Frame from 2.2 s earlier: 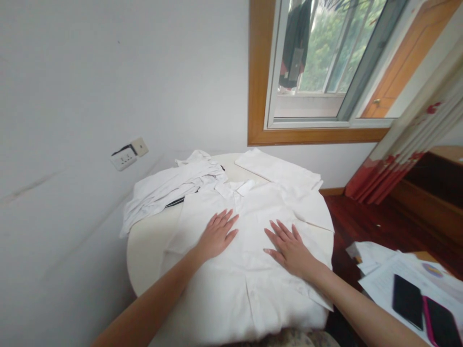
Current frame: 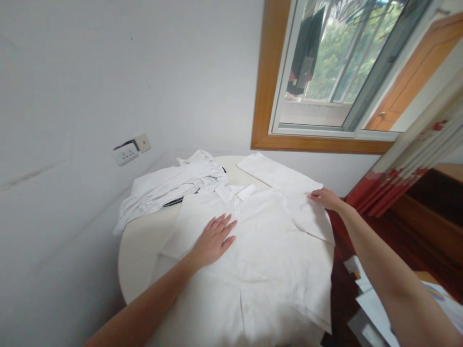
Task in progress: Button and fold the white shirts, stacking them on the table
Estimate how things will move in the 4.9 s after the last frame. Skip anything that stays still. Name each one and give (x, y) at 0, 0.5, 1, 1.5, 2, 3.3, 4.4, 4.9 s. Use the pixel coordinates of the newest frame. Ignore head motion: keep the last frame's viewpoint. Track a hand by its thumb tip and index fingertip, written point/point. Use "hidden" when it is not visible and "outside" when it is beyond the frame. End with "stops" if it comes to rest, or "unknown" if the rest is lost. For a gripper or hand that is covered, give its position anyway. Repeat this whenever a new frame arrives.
left hand: (233, 239)/(238, 223) (233, 239)/(237, 223) (233, 239)/(237, 223) (233, 239)/(237, 223) (231, 237)/(235, 221) (238, 236)/(241, 236) (229, 234)/(230, 236) (229, 233)/(231, 234)
right hand: (309, 196)/(312, 201) (277, 187)/(275, 192) (271, 197)/(270, 197) (301, 200)/(303, 201) (283, 200)/(283, 205) (274, 192)/(278, 196) (273, 190)/(277, 190) (279, 200)/(285, 205)

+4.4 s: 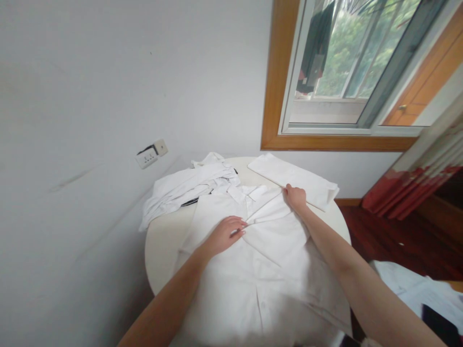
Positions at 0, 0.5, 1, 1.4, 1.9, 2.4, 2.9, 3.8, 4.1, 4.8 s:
left hand: (244, 232)/(244, 234) (244, 231)/(245, 232) (247, 222)/(248, 223) (269, 224)/(263, 225) (261, 232)/(260, 231) (232, 245)/(227, 245) (262, 224)/(264, 217) (229, 249)/(231, 241) (193, 281)/(207, 284) (201, 281)/(194, 287)
right hand: (285, 189)/(289, 189) (291, 200)/(297, 204) (292, 201)/(297, 205) (292, 201)/(297, 205) (293, 201)/(296, 205) (293, 201)/(297, 205) (293, 201)/(297, 206) (293, 202)/(297, 206) (293, 202)/(298, 207) (297, 213)/(304, 216)

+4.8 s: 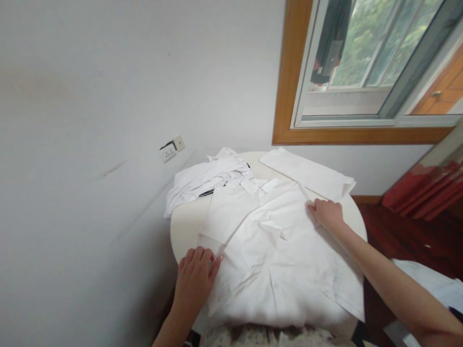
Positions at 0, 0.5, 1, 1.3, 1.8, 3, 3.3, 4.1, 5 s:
right hand: (309, 205)/(317, 208) (315, 206)/(320, 210) (324, 216)/(320, 207) (329, 225)/(318, 213) (333, 220)/(325, 209) (301, 181)/(301, 182) (304, 181)/(303, 183) (298, 197)/(291, 194) (292, 192)/(294, 183)

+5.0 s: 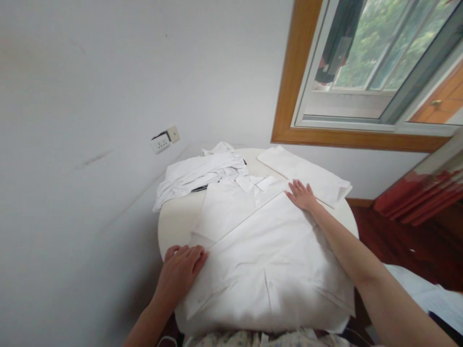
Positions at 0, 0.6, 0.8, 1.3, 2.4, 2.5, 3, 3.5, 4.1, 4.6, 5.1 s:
white button-up collared shirt: (266, 254) (265, 254) (262, 255) (264, 255) (261, 255) (261, 255) (264, 256) (263, 255) (259, 248) stops
left hand: (206, 255)/(202, 257) (205, 254)/(200, 256) (205, 255)/(200, 257) (203, 256)/(199, 258) (222, 282)/(228, 256) (222, 281)/(228, 255) (243, 259)/(254, 238) (241, 226)/(246, 215) (240, 180)/(235, 182) (241, 180)/(238, 179) (237, 177)/(234, 176)
right hand: (288, 192)/(290, 184) (260, 243)/(254, 225) (252, 265)/(241, 247) (234, 313)/(215, 285) (288, 219)/(285, 205) (293, 215)/(290, 202) (275, 206)/(275, 194) (280, 191)/(281, 185) (272, 180)/(274, 180) (269, 178)/(270, 178) (274, 177)/(274, 176)

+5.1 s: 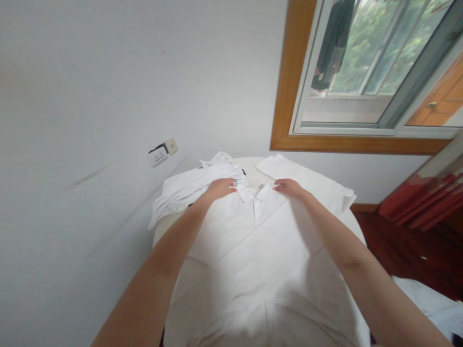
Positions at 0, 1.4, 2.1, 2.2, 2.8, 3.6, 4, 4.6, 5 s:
white button-up collared shirt: (263, 268) (265, 279) (265, 285) (265, 284) stops
left hand: (236, 189)/(233, 188) (229, 249)/(234, 245) (208, 235)/(208, 235) (192, 214)/(189, 218) (204, 207)/(200, 216) (217, 212)/(216, 207) (243, 223)/(245, 211) (225, 220)/(224, 208) (219, 219)/(217, 206)
right hand: (275, 187)/(274, 186) (290, 251)/(278, 244) (316, 226)/(308, 219) (322, 209)/(321, 208) (306, 199)/(309, 205) (294, 202)/(294, 198) (249, 220)/(249, 210) (287, 216)/(290, 205) (289, 214)/(293, 204)

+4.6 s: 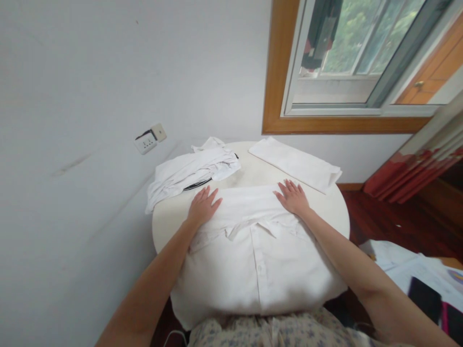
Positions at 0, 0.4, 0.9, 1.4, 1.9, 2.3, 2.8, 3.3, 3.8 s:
white button-up collared shirt: (256, 249) (256, 250) (256, 248) (257, 248) (256, 249) (256, 251) (257, 250) (253, 237) (251, 227)
left hand: (220, 201)/(218, 190) (213, 199)/(211, 188) (248, 232)/(248, 211) (235, 238)/(237, 217) (204, 232)/(207, 217) (199, 197)/(190, 197) (198, 200)/(193, 195) (194, 179)/(191, 173) (206, 182)/(207, 172)
right hand: (277, 194)/(281, 184) (280, 191)/(283, 183) (259, 225)/(256, 207) (279, 238)/(271, 218) (301, 231)/(293, 218) (296, 189)/(299, 182) (293, 188)/(295, 183) (297, 166)/(297, 164) (280, 173)/(277, 165)

